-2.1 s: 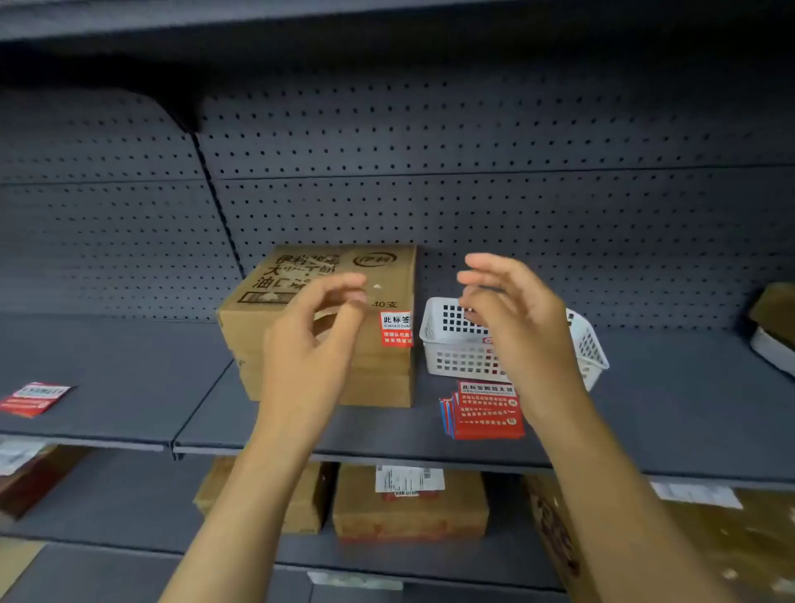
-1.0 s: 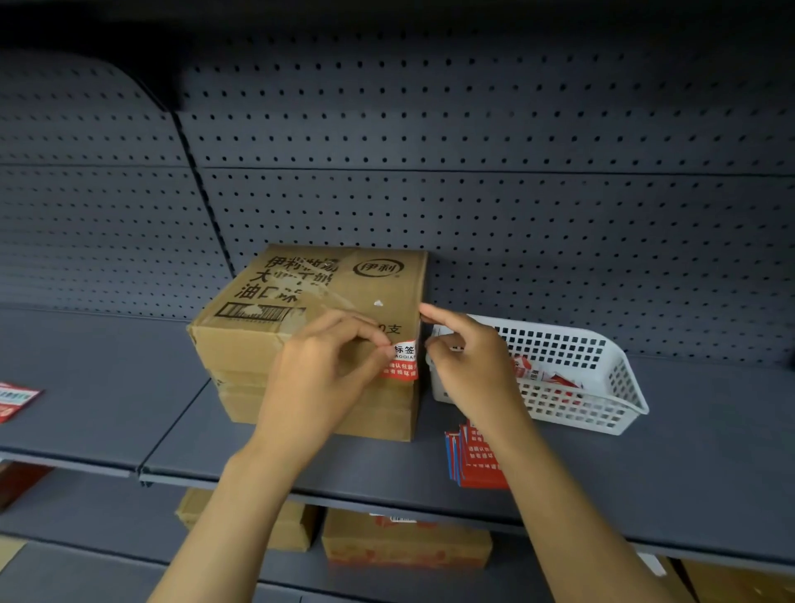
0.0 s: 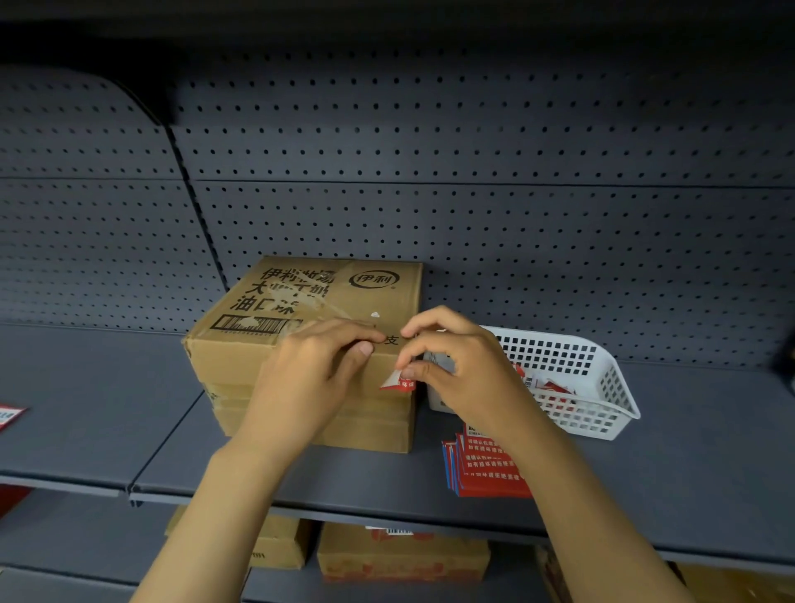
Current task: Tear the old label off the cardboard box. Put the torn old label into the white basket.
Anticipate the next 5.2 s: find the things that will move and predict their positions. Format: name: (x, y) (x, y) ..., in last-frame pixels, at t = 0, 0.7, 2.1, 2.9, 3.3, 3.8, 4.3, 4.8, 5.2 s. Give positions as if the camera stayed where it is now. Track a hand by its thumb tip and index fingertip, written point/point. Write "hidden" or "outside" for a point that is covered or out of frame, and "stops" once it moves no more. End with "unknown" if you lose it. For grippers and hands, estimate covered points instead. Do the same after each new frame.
old red and white label: (400, 380) (400, 371) (472, 337) (504, 278) (498, 277) (501, 277) (505, 309) (530, 329) (530, 323)
left hand: (367, 344)/(381, 337) (365, 344)/(376, 338) (459, 329)/(463, 314) (474, 277)/(477, 225) (487, 275)/(503, 221) (517, 266)/(536, 241) (518, 258)/(521, 240) (543, 283)/(542, 275) (519, 292)/(549, 269)
right hand: (399, 368)/(397, 369) (385, 385)/(358, 333) (437, 336)/(422, 242) (547, 252)/(531, 210) (502, 261)/(509, 202) (497, 270)/(521, 235) (515, 279)/(507, 275) (538, 298)/(535, 306) (544, 300)/(535, 293)

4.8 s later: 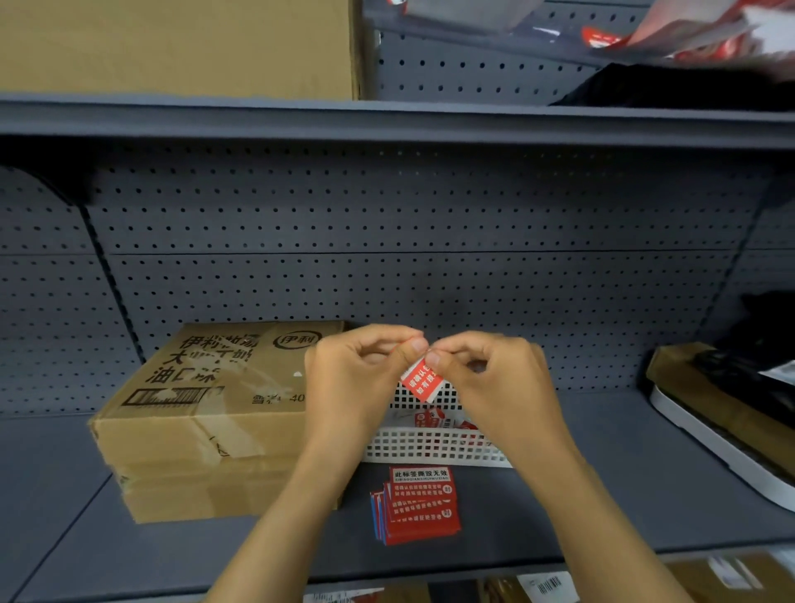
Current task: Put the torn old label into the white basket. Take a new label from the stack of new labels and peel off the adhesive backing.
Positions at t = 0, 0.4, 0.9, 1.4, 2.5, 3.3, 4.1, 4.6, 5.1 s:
old red and white label: (422, 378) (427, 372) (437, 362) (432, 422) (425, 420) stops
new red and white label: (421, 480) (421, 480) (421, 480) (421, 480) (425, 489) (451, 434) (439, 382) (411, 369) (385, 357)
left hand: (427, 340)/(423, 335) (414, 347)/(434, 327) (382, 348)/(399, 315) (416, 437)/(420, 424) (412, 502)/(411, 470) (406, 429)/(421, 428) (409, 393)/(419, 386) (410, 385)/(426, 378) (418, 376)/(420, 373)
right hand: (427, 352)/(424, 358) (434, 352)/(428, 347) (452, 348)/(444, 345) (450, 396)/(442, 398) (439, 482)/(444, 461) (479, 408)/(483, 390) (427, 379)/(431, 377) (433, 386)/(428, 372) (427, 377)/(417, 375)

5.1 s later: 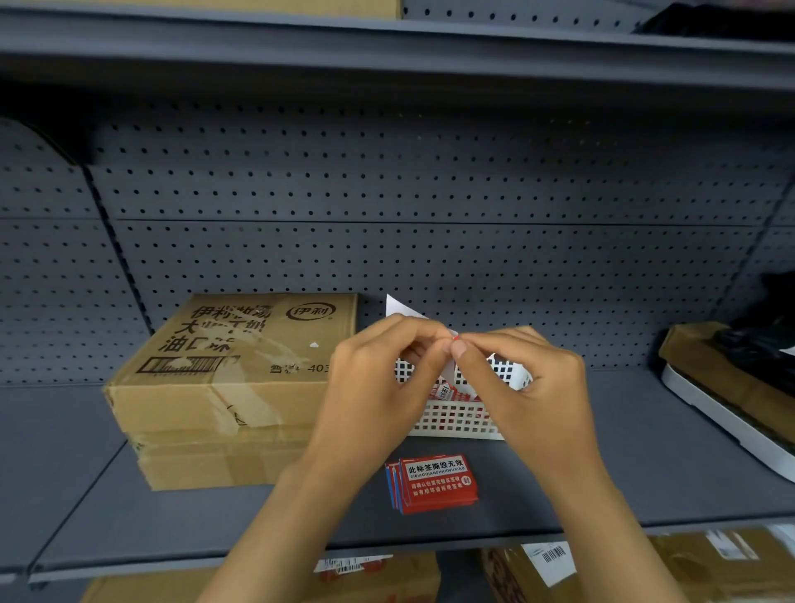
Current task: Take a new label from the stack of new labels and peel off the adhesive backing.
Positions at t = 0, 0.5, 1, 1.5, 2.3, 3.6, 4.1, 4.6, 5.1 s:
new red and white label: (416, 323) (426, 320) (406, 304) (421, 315) (449, 314) hidden hidden (440, 370) (435, 368)
left hand: (447, 344)/(449, 341) (456, 331)/(442, 326) (441, 333)/(433, 338) (447, 339)/(452, 344) (439, 337)/(431, 306) (450, 351)/(416, 331) (425, 365)/(441, 359) (417, 366)/(435, 359) (426, 344)/(426, 355)
right hand: (459, 345)/(449, 342) (464, 337)/(448, 341) (456, 337)/(437, 340) (460, 336)/(453, 336) (456, 348)/(453, 325) (465, 360)/(456, 352) (453, 361)/(442, 353) (447, 360)/(435, 349) (445, 354)/(435, 345)

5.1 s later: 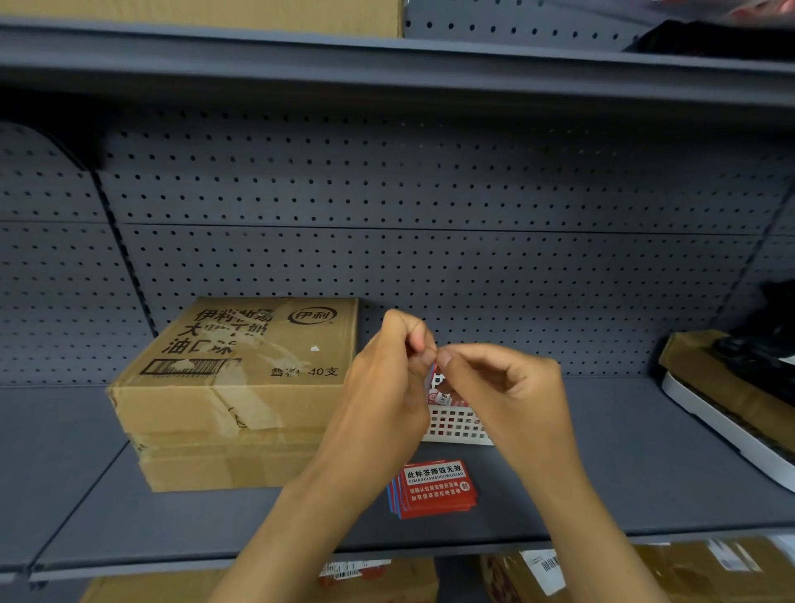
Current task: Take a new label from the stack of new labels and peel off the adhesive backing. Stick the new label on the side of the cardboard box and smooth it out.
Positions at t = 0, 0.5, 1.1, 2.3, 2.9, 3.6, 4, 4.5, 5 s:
new red and white label: (432, 372) (436, 337) (404, 319) (480, 310) (285, 384) (221, 452) (231, 446) stops
white label backing paper: hidden (466, 340) (568, 329) hidden hidden hidden hidden hidden hidden
left hand: (425, 349)/(424, 359) (391, 336)/(407, 345) (366, 324)/(414, 322) (484, 326)/(486, 282) (252, 380)/(231, 336) (178, 444)/(180, 431) (189, 441)/(187, 428) (195, 448)/(176, 427) (198, 441)/(160, 441)
right hand: (443, 359)/(433, 350) (486, 343)/(476, 350) (603, 327)/(589, 326) (500, 300)/(482, 299) (323, 382)/(328, 390) (245, 449)/(255, 461) (257, 439)/(266, 448) (259, 440)/(267, 449) (259, 433)/(269, 442)

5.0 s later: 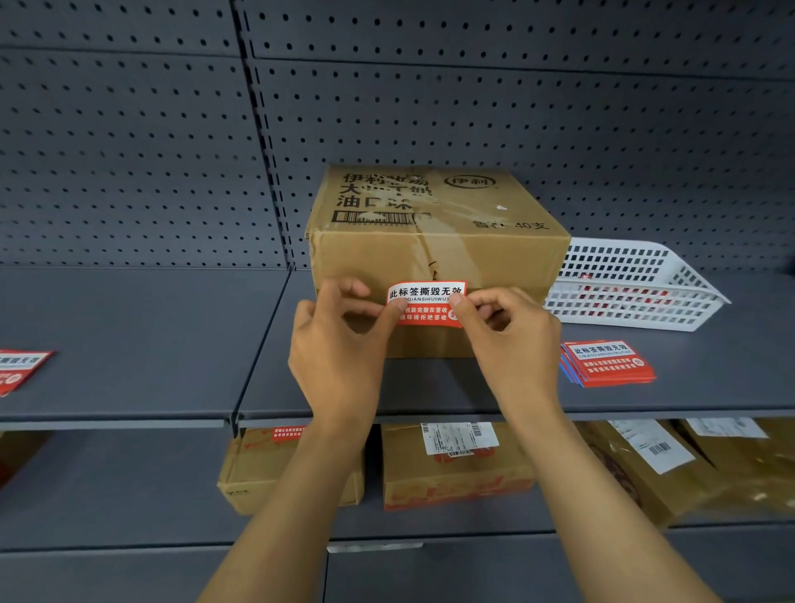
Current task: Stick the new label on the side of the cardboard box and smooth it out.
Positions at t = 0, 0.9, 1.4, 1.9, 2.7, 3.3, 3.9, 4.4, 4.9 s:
left hand: (407, 293)/(367, 292) (413, 292)/(337, 245) (402, 283)/(327, 236) (412, 304)/(331, 240) (408, 313)/(329, 242) (403, 319)/(327, 239) (386, 316)/(323, 239) (404, 288)/(317, 226) (397, 295)/(311, 227)
right hand: (457, 292)/(462, 304) (437, 300)/(463, 337) (442, 280)/(460, 330) (429, 291)/(452, 338) (414, 307)/(446, 346) (430, 310)/(461, 350) (460, 310)/(489, 350) (427, 283)/(458, 326) (464, 285)/(482, 335)

